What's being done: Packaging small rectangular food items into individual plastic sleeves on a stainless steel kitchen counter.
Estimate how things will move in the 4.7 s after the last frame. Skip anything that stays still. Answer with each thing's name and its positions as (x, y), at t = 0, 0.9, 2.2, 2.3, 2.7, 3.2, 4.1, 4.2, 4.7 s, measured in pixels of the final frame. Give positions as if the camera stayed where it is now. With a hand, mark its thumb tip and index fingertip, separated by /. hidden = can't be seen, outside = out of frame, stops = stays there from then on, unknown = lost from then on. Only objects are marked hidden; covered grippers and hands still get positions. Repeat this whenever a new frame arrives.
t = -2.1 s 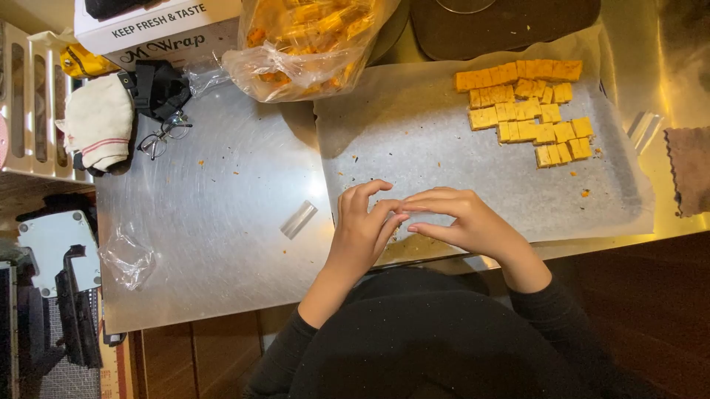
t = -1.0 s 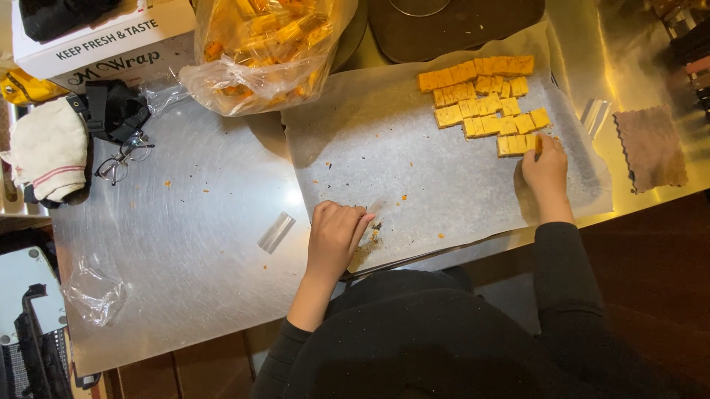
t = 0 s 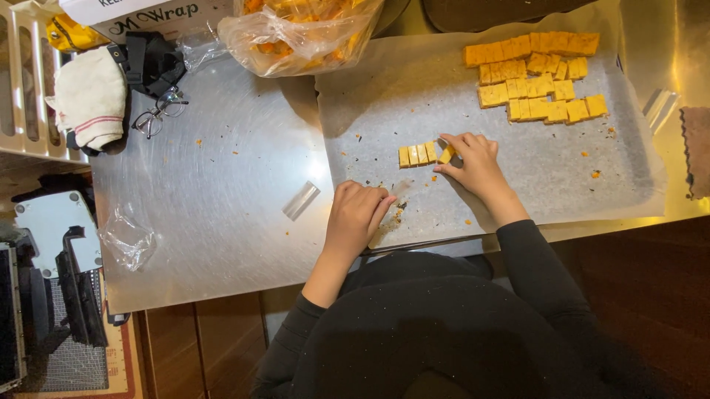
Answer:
yellow rectangular snack piece: (447, 154) (434, 182) (425, 183) (425, 190) (426, 198) (439, 207) (428, 202) (428, 202) (420, 196)
clear plastic sleeve: (398, 191) (405, 196) (401, 191) (406, 195) (404, 202) (414, 212) (412, 207) (411, 207) (405, 202)
left hand: (392, 198)/(387, 199) (395, 201)/(387, 201) (392, 197)/(389, 201) (394, 197)/(388, 202) (407, 212)/(393, 217) (407, 217)/(397, 216) (407, 216)/(400, 212) (407, 214)/(397, 212) (399, 204)/(398, 174)
right hand: (438, 170)/(441, 140) (456, 172)/(453, 161) (441, 189)/(450, 172) (443, 195)/(451, 180) (442, 206)/(455, 195) (457, 210)/(467, 195) (448, 206)/(452, 192) (447, 206)/(454, 190) (438, 197)/(444, 182)

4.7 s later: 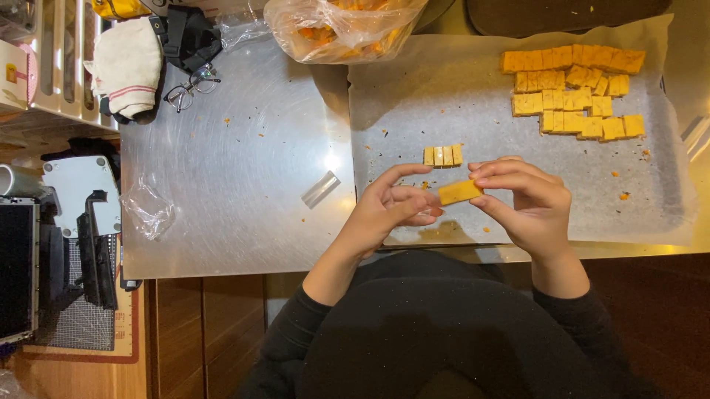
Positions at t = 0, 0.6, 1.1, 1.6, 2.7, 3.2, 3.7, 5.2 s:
yellow rectangular snack piece: (459, 192) (439, 200) (436, 198) (439, 199) (439, 180) hidden hidden hidden
clear plastic sleeve: (433, 199) (434, 202) (433, 202) (434, 201) (437, 182) hidden hidden hidden
clear plastic sleeve: hidden hidden hidden hidden hidden hidden (352, 174) (433, 211)
left hand: (428, 200)/(428, 171) (439, 195)/(439, 175) (437, 189)/(447, 189) (445, 208)/(435, 169) (413, 177)/(408, 163) (321, 196)/(317, 187) (338, 184)/(341, 180) (436, 223)/(431, 198)
right hand: (468, 199)/(476, 183) (435, 205)/(445, 191) (440, 195)/(446, 187) (447, 218)/(453, 195) (457, 180)/(459, 174) outside (394, 163)/(390, 140) (444, 221)/(436, 221)

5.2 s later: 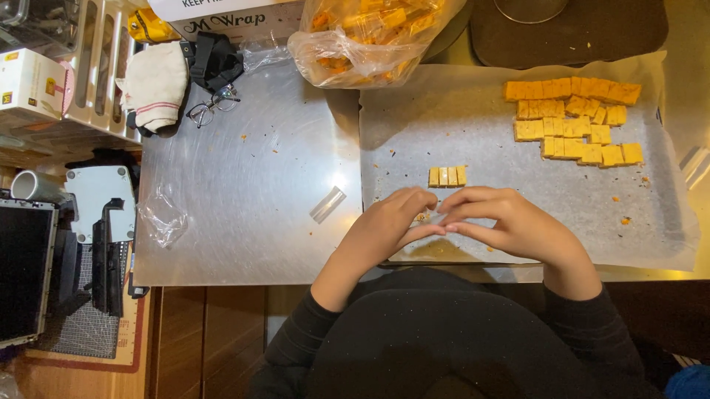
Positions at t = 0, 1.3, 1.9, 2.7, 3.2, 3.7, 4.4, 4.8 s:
yellow rectangular snack piece: (461, 175) (461, 175) (465, 178) (465, 203) (464, 211) (463, 211) (439, 217) (432, 205)
clear plastic sleeve: (437, 219) (438, 210) (421, 206) (434, 212) (435, 216) (440, 214) (437, 219) (429, 207)
left hand: (440, 232)/(435, 208) (427, 218)/(419, 216) (416, 212)/(406, 210) (431, 223)/(415, 217) (427, 222)/(414, 217) (430, 219)/(421, 217) (435, 213)/(425, 218) (431, 210)/(422, 194)
right hand: (448, 229)/(440, 229) (451, 208)/(450, 203) (457, 195)/(463, 160) (472, 210)/(477, 192) (475, 219)/(472, 206) (479, 219)/(473, 209) (444, 228)/(446, 218) (447, 206)/(444, 202)

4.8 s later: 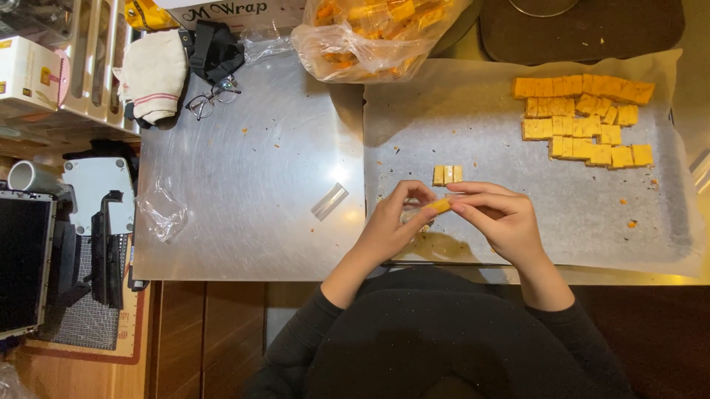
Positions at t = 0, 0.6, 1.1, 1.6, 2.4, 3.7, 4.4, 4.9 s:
yellow rectangular snack piece: (438, 206) (435, 213) (421, 198) hidden hidden hidden hidden hidden
clear plastic sleeve: (435, 207) (433, 215) (420, 199) hidden hidden hidden hidden hidden
clear plastic sleeve: hidden hidden hidden hidden (416, 171) outside outside outside
left hand: (437, 211)/(428, 194) (437, 202)/(450, 208) (410, 192)/(411, 175) (334, 210)/(336, 197) (416, 186)/(365, 148) outside outside outside
right hand: (454, 208)/(451, 203) (445, 212)/(446, 206) (438, 204)/(435, 198) outside (438, 186)/(446, 170) outside outside outside

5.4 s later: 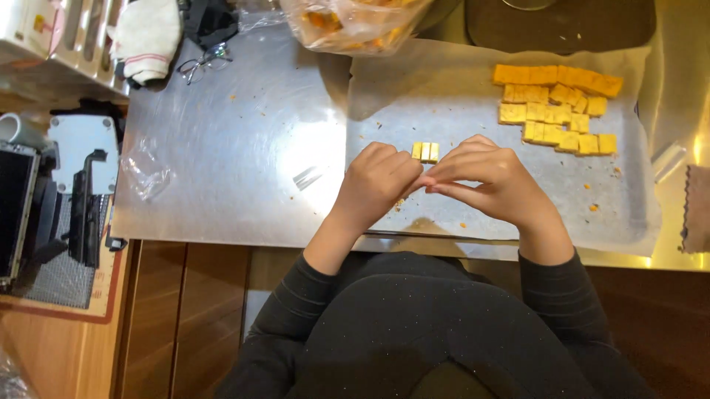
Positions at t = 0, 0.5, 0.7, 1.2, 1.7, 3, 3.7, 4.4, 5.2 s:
yellow rectangular snack piece: (435, 152) (472, 143) (470, 148) (478, 156) (499, 142) (456, 134) (457, 141) (454, 129) (432, 138)
clear plastic sleeve: (426, 181) (441, 127) (424, 127) (423, 123) (428, 125) (422, 129) (426, 131) (425, 123) (415, 112)
left hand: (433, 176)/(407, 181) (432, 136)/(417, 133) (414, 135)/(402, 134) (415, 126)/(404, 122) (417, 132)/(405, 122) (411, 127)/(405, 125) (415, 129)/(404, 129) (421, 124)/(403, 124) (424, 109)/(416, 83)
right hand: (431, 186)/(429, 187) (462, 156)/(468, 128) (461, 153)/(466, 131) (476, 166)/(483, 154) (512, 142)/(518, 128) (463, 137)/(468, 119) (466, 144)/(465, 123) (462, 131)/(463, 113) (433, 147)/(442, 129)

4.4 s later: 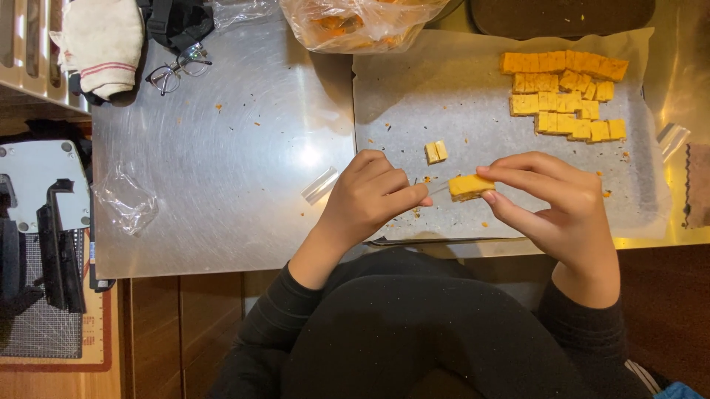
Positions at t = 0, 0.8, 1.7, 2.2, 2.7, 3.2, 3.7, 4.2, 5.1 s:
yellow rectangular snack piece: (472, 186) (443, 191) (430, 186) (475, 140) hidden hidden hidden hidden hidden
clear plastic sleeve: (439, 190) (419, 174) (423, 181) (473, 139) hidden hidden hidden hidden hidden
left hand: (435, 190)/(416, 196) (435, 177)/(407, 137) (455, 198)/(439, 160) (338, 182)/(324, 166) (324, 188)/(322, 178) (323, 186)/(320, 184) (323, 182)/(323, 180) (323, 180)/(320, 181) (424, 170)/(419, 155)
right hand: (484, 191)/(481, 174) (449, 204)/(457, 187) (443, 191)/(440, 183) (496, 150)/(491, 138) outside (455, 173)/(458, 159) (441, 180)/(443, 164) (423, 180)/(419, 167) (455, 164)/(464, 174)

